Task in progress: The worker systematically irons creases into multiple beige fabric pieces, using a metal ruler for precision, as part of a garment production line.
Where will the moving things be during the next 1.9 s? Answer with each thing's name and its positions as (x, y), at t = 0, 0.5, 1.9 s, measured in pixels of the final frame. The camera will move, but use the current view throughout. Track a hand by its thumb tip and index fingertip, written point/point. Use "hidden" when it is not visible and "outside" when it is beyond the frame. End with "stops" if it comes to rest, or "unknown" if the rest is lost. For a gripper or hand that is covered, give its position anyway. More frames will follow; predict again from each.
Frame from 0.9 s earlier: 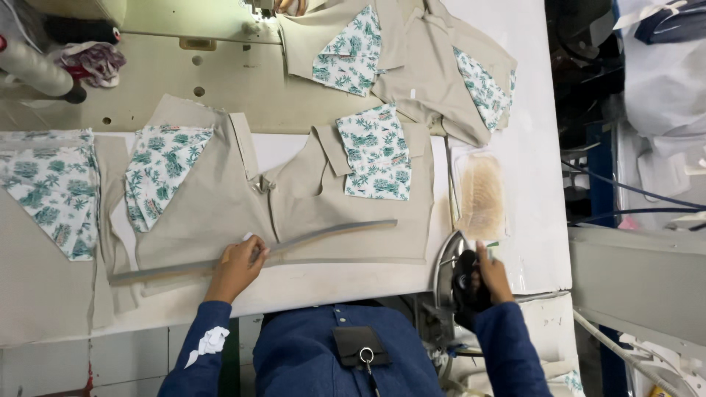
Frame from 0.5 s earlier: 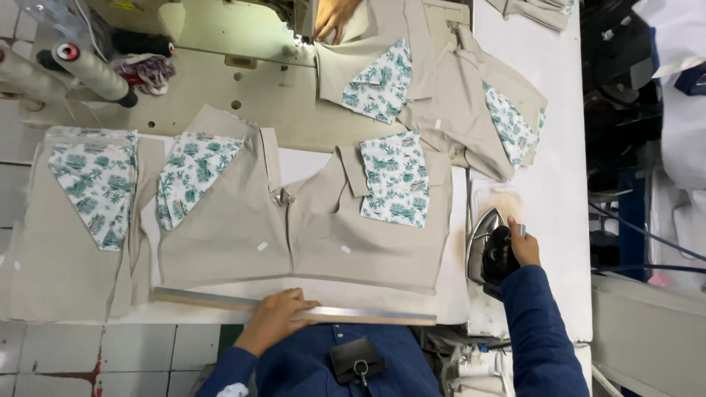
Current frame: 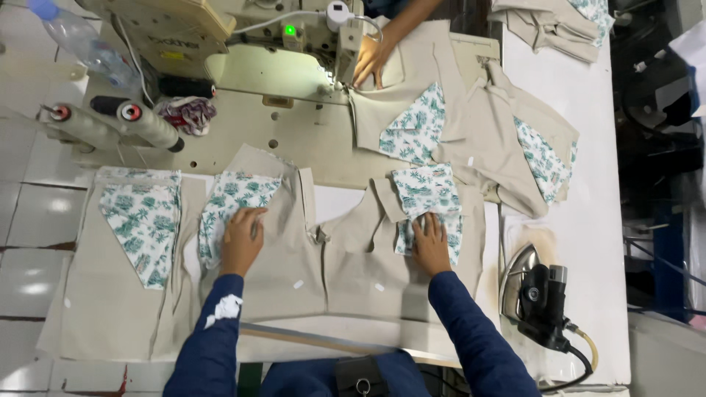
beige fabric piece with floral pockets: (325, 251) (326, 241) (281, 239)
left hand: (264, 227)/(271, 218) (255, 212)/(259, 188) (140, 183)/(134, 178)
right hand: (417, 247)/(414, 222) (425, 208)/(435, 205) (428, 184)/(436, 158)

